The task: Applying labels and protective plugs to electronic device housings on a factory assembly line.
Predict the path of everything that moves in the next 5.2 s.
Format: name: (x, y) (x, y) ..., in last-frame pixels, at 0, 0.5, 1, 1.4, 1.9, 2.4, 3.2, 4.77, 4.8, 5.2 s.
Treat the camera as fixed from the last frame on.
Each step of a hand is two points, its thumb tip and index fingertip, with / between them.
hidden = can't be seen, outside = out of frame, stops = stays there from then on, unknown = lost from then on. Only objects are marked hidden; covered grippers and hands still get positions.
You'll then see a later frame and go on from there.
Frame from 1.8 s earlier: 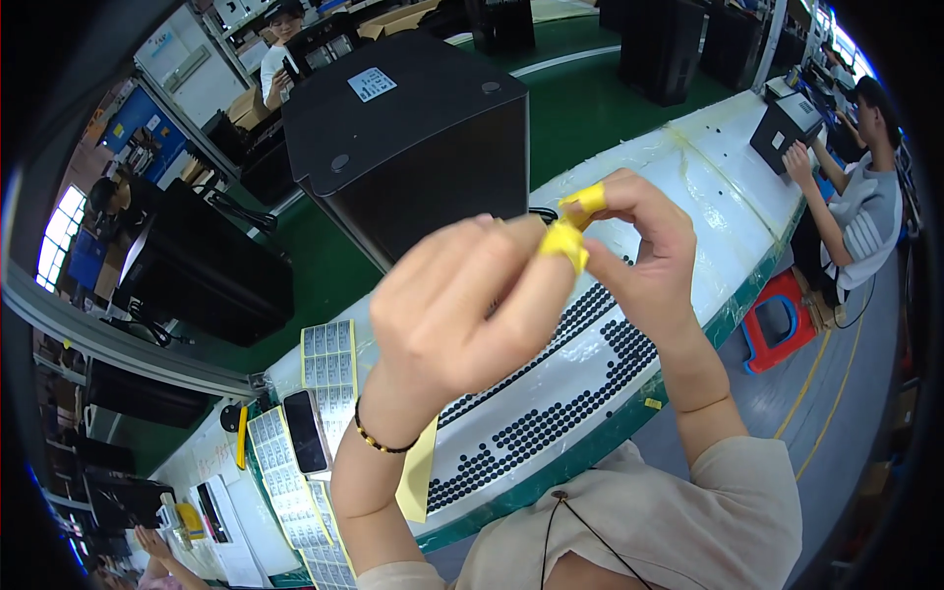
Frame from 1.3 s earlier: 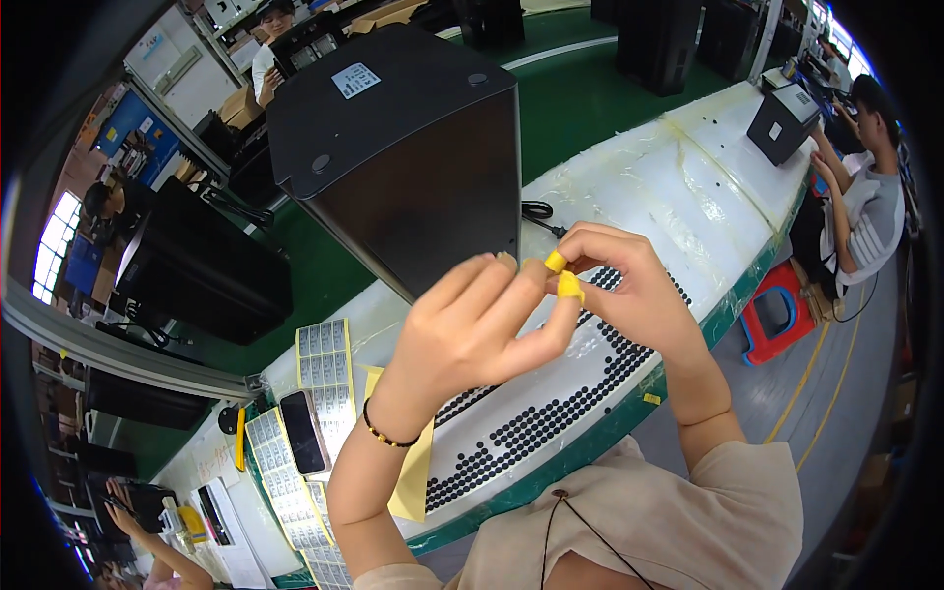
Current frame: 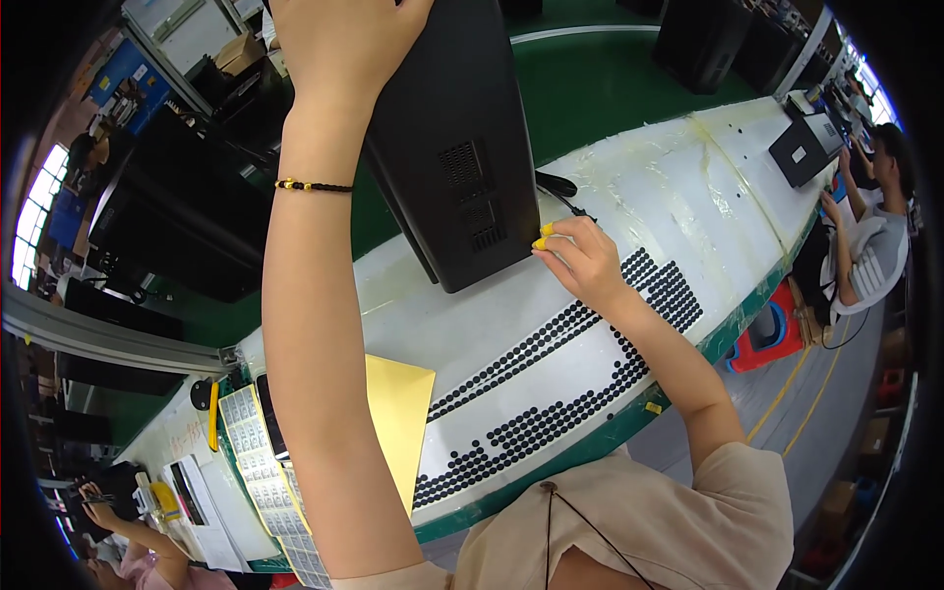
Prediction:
black device housing: (450, 147) (471, 148) (489, 144) (490, 136) (501, 144) (513, 146) (529, 152) (487, 26) (494, 27) (465, 26)
black device housing: (180, 211) (180, 211) (180, 211) (180, 211) (180, 211) (180, 211) (180, 211) (180, 211) (180, 211) (242, 158)
left hand: outside outside outside outside (556, 9)/outside (568, 52)/(539, 13) (583, 48)/(544, 26) (521, 238)/(555, 219) (514, 229)/(545, 204) (152, 130)/(126, 189)
right hand: (539, 253)/(547, 246) (551, 248)/(560, 242) (560, 234)/(574, 211) (547, 237)/(557, 217) (546, 243)/(558, 223) (571, 195)/(573, 142) (571, 192)/(574, 137) outside outside outside

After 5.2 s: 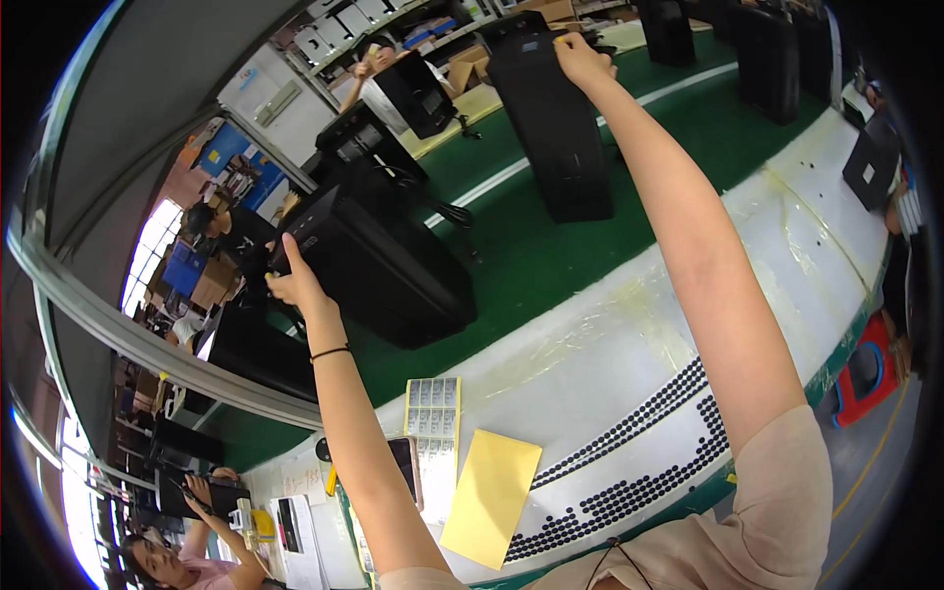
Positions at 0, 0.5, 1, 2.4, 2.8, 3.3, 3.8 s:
black device housing: (549, 125) (584, 109) stops
black device housing: (376, 263) (371, 255) (537, 344) (588, 325) stops
round black rubber pad: hidden hidden hidden hidden hidden (715, 255) (657, 310)
left hand: (292, 235)/(268, 275) (305, 261)/(282, 266) (431, 319)/(455, 290) (607, 510)/(613, 490) (603, 497)/(606, 484) (597, 478)/(593, 472) (605, 487)/(600, 481)
right hand: (554, 45)/(563, 39) (557, 191)/(552, 218) (568, 281)/(537, 294) (707, 415)/(701, 402) (704, 403)/(700, 395) (746, 284)/(771, 268) (693, 330)/(712, 309)

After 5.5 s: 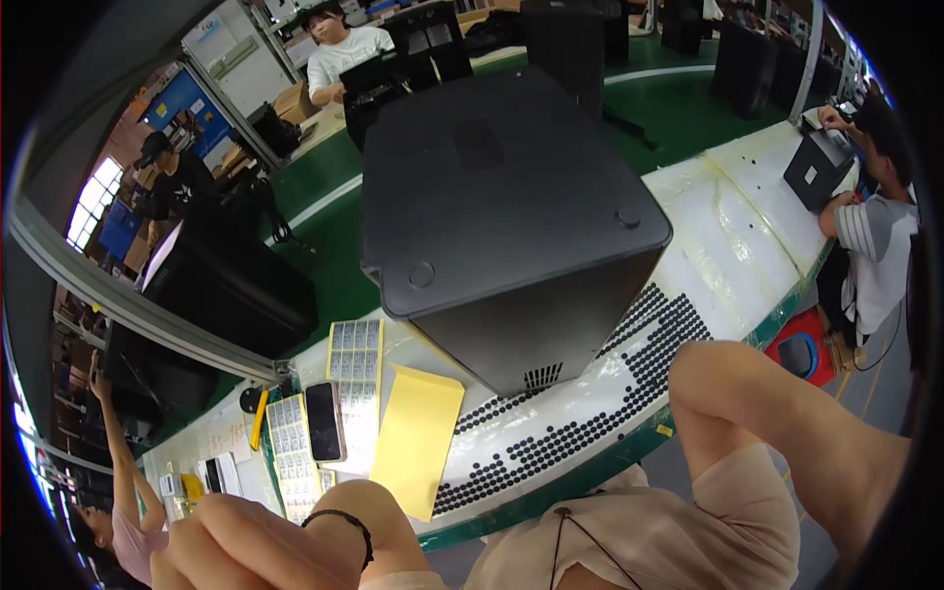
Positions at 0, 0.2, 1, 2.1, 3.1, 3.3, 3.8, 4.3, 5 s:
black device housing: (509, 236) (509, 236) (509, 236) (508, 240) (501, 243) (510, 242) (511, 255) stops
yellow-backed label sheet: (416, 440) (416, 440) (416, 440) (416, 440) (416, 440) (416, 440) (448, 443) (506, 470) (513, 451)
silver product label: hidden hidden hidden hidden hidden hidden (451, 444) (512, 464) (514, 437)
round black rubber pad: hidden hidden (430, 306) (422, 247) stops

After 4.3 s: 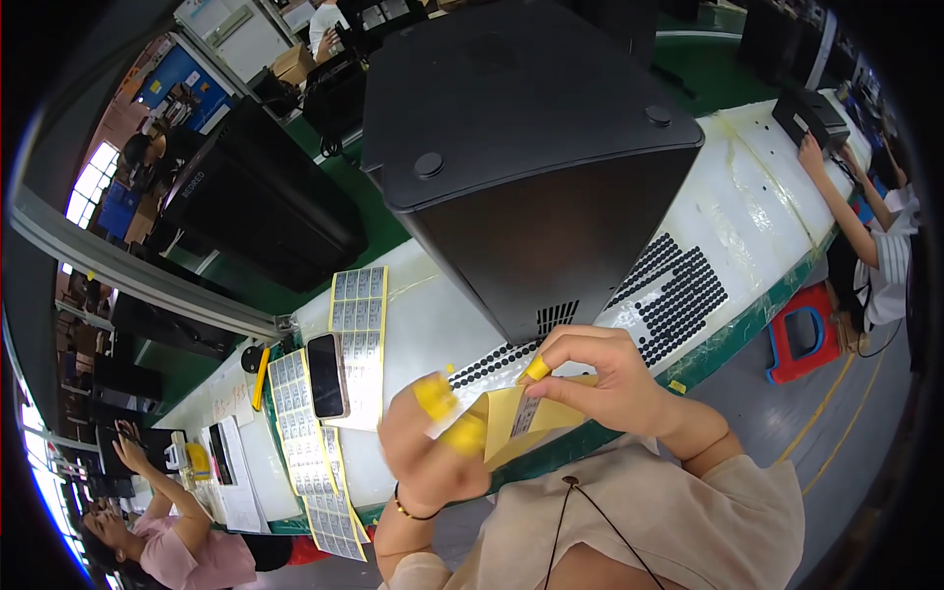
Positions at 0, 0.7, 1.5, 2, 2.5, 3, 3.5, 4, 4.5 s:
black device housing: (528, 174) (528, 174) (521, 168) (520, 330) (532, 332) (544, 320) (528, 230) (485, 146) (490, 88)
yellow-backed label sheet: (519, 419) (534, 402) (602, 369) (621, 539) (622, 550) (625, 546) (565, 487) (412, 387) (438, 382)
silver product label: (525, 413) (528, 385) (603, 102) (575, 292) (578, 331) (586, 333) outside stops
left hand: (489, 439)/(489, 409) (501, 362)/(503, 362) (472, 345)/(462, 346) (513, 518)/(511, 502) (395, 522)/(388, 530) (396, 513)/(368, 535) (478, 498)/(466, 484) (348, 336)/(363, 338) (376, 334)/(386, 338)
right hand: (532, 396)/(533, 384) (542, 365)/(543, 359) outside (512, 247)/(425, 45) (520, 323)/(434, 133) (566, 327)/(510, 214) (465, 45)/(465, 17) (723, 187)/(685, 64) outside

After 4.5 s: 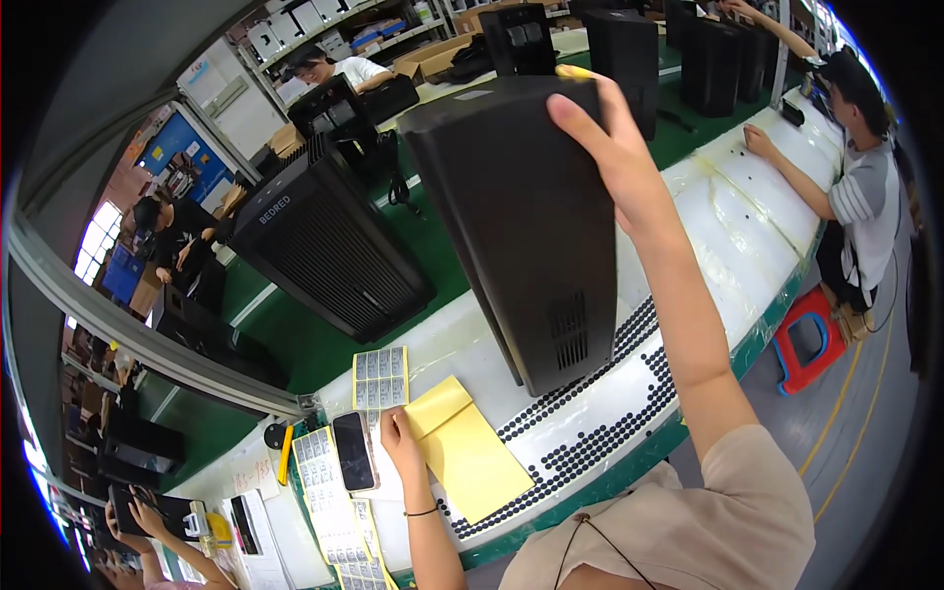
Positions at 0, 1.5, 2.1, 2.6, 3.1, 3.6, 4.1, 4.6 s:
black device housing: (528, 229) (482, 121) (557, 56) stops
black device housing: (327, 243) (327, 243) (362, 204) (490, 297) (488, 259) (491, 269) stops
left hand: (398, 411)/(407, 414) (287, 276)/(259, 272) (284, 251)/(271, 224) (422, 291)/(407, 269) (528, 373)/(415, 326) (557, 442)/(564, 420) (579, 448)/(583, 429) (582, 454)/(579, 452)
right hand: (552, 101)/(554, 78) (495, 66)/(532, 53) (511, 141)/(489, 186) (542, 237)/(519, 267) (531, 231)/(516, 213) (622, 309)/(619, 302) (608, 439)/(607, 434) (613, 387)/(617, 376)

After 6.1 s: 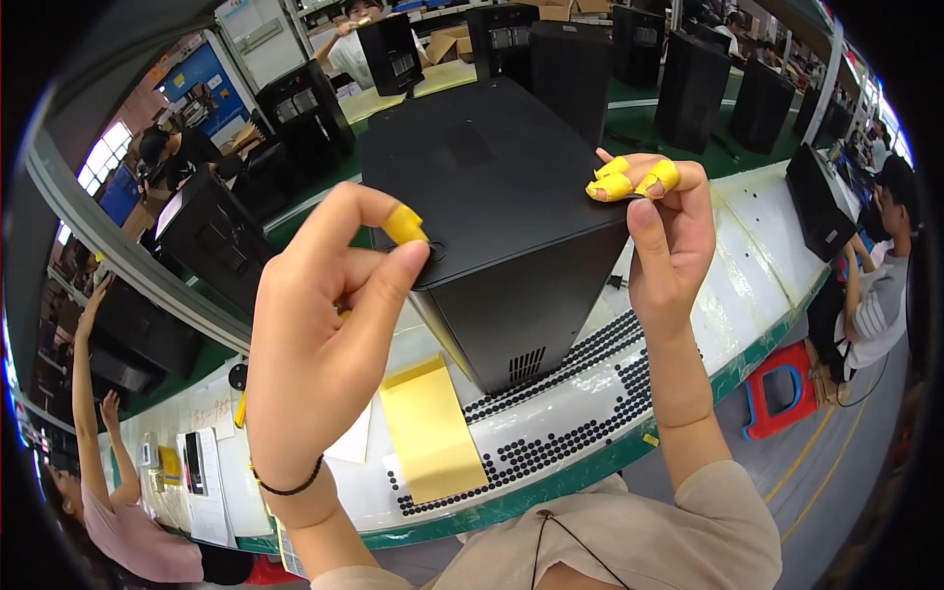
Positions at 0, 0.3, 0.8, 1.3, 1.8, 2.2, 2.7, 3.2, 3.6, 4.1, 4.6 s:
black device housing: (501, 236) (506, 228) (485, 233) (498, 238) (488, 240) (489, 240) (504, 233) (533, 230) stops
yellow-backed label sheet: (432, 429) (432, 429) (432, 429) (432, 429) (432, 429) (432, 429) (432, 429) (435, 426) (442, 432) (461, 429) (503, 417)
round black rubber pad: (429, 246) (439, 238) (428, 268) stops
left hand: (407, 248)/(391, 239) (407, 248)/(407, 242) (370, 200)/(340, 147) (379, 142)/(355, 107) (380, 111)/(359, 88) (378, 108)/(374, 84) (355, 203)/(355, 183) (399, 390)/(387, 370) (398, 447)/(391, 450) (495, 511)/(503, 513) (540, 486)/(495, 411)
right hand: (635, 202)/(644, 190) (633, 199)/(643, 186) (512, 77)/(517, 75) (505, 83)/(516, 89) (479, 82)/(462, 79) (485, 79)/(465, 69) (516, 62)/(499, 50) (616, 365)/(625, 351) (506, 415)/(496, 383) (502, 422)/(500, 386) (520, 475)/(530, 479)

